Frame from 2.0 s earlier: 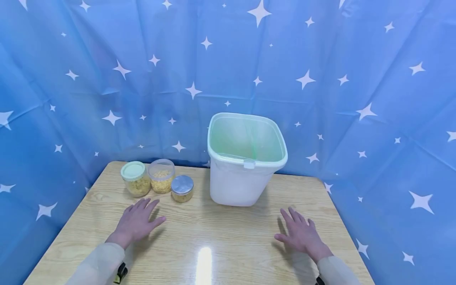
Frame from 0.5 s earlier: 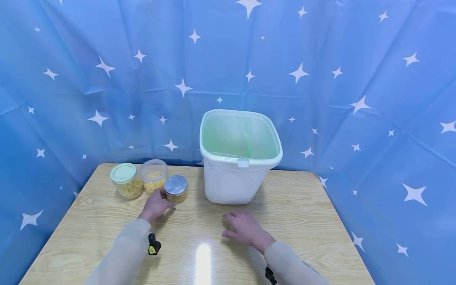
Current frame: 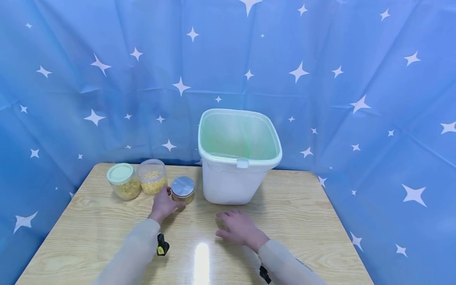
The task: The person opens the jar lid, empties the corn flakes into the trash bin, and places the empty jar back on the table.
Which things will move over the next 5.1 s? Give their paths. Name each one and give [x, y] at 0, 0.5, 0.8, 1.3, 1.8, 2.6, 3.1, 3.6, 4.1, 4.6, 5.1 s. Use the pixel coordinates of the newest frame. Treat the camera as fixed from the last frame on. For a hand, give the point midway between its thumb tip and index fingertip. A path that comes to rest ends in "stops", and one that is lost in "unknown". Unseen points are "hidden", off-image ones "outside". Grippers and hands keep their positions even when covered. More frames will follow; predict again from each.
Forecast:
small clear plastic jar: [183, 195] [184, 195] [186, 196] [183, 206] [192, 219] [206, 227] [209, 229] [207, 230] [210, 228] [210, 229] [207, 226]
silver metal jar lid: [183, 186] [183, 186] [186, 188] [186, 198] [201, 214] [218, 223] [220, 222] [219, 223] [223, 224] [223, 225] [221, 220]
left hand: [182, 197] [189, 196] [189, 196] [188, 207] [201, 220] [217, 229] [220, 232] [217, 233] [220, 233] [221, 234] [218, 228]

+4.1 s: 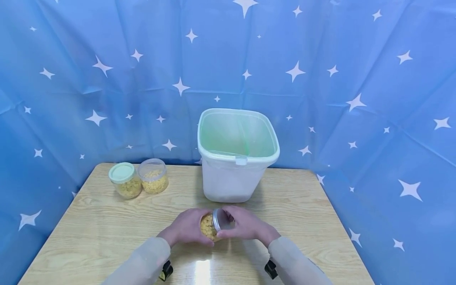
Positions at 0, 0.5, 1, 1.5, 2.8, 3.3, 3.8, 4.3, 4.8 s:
right hand: [223, 225] [225, 223] [223, 218] [222, 220] [223, 219] [222, 216] [221, 219] [228, 211] [221, 216]

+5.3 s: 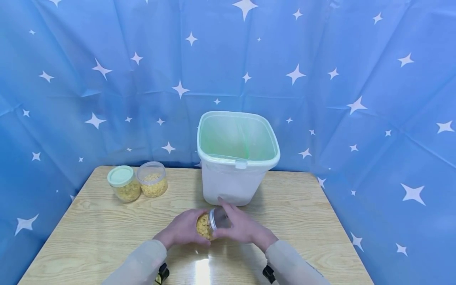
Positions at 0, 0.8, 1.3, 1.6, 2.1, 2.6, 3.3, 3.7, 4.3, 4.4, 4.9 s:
silver metal jar lid: [219, 219] [220, 220] [220, 220] [219, 219] [219, 220] [219, 223] [219, 218] [219, 221] [222, 218] [223, 218] [229, 219]
right hand: [221, 214] [220, 220] [221, 217] [223, 212] [219, 221] [219, 223] [218, 218] [218, 223] [221, 220] [223, 219] [229, 220]

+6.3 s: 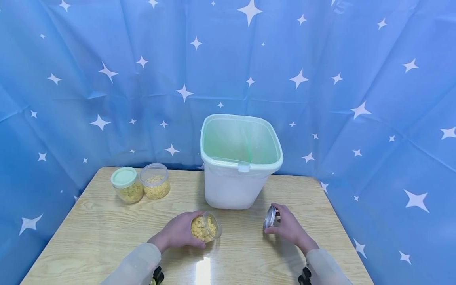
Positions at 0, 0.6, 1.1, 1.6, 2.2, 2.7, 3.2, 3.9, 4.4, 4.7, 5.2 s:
small clear plastic jar: [206, 227] [204, 227] [203, 227] [201, 226] [195, 221] [183, 203] [172, 185] [169, 152] [182, 133] [189, 130] [196, 128]
left hand: [210, 228] [208, 228] [207, 228] [205, 227] [199, 222] [187, 205] [177, 188] [175, 153] [187, 136] [194, 132] [201, 128]
right hand: [274, 217] [279, 219] [281, 225] [283, 229] [287, 216] [282, 196] [288, 169] [282, 158] [278, 162] stops

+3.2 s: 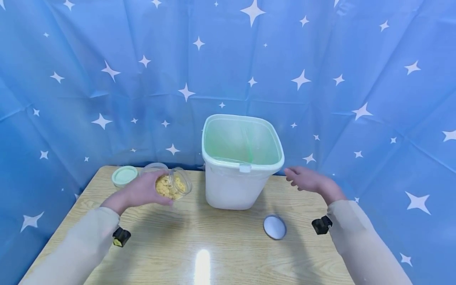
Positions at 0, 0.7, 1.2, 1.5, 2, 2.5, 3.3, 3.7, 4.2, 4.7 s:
small clear plastic jar: [173, 184] [171, 151] [184, 133] [191, 130] [198, 127] [204, 128] [206, 129] [208, 128] stops
left hand: [178, 187] [177, 153] [189, 136] [196, 132] [203, 128] [207, 128] [209, 129] [211, 128] stops
right hand: [289, 169] [283, 159] [279, 163] [279, 163] [280, 163] [279, 163] stops

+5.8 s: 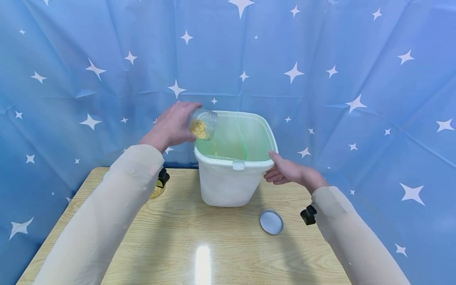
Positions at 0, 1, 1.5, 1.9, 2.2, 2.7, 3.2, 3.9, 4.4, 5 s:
small clear plastic jar: [204, 125] [207, 125] [208, 124] [209, 125] [210, 123] [210, 124] [208, 124] [202, 124] [193, 127] [173, 139]
left hand: [204, 121] [207, 122] [207, 121] [208, 119] [209, 118] [209, 118] [209, 121] [206, 124] [197, 128] [178, 141]

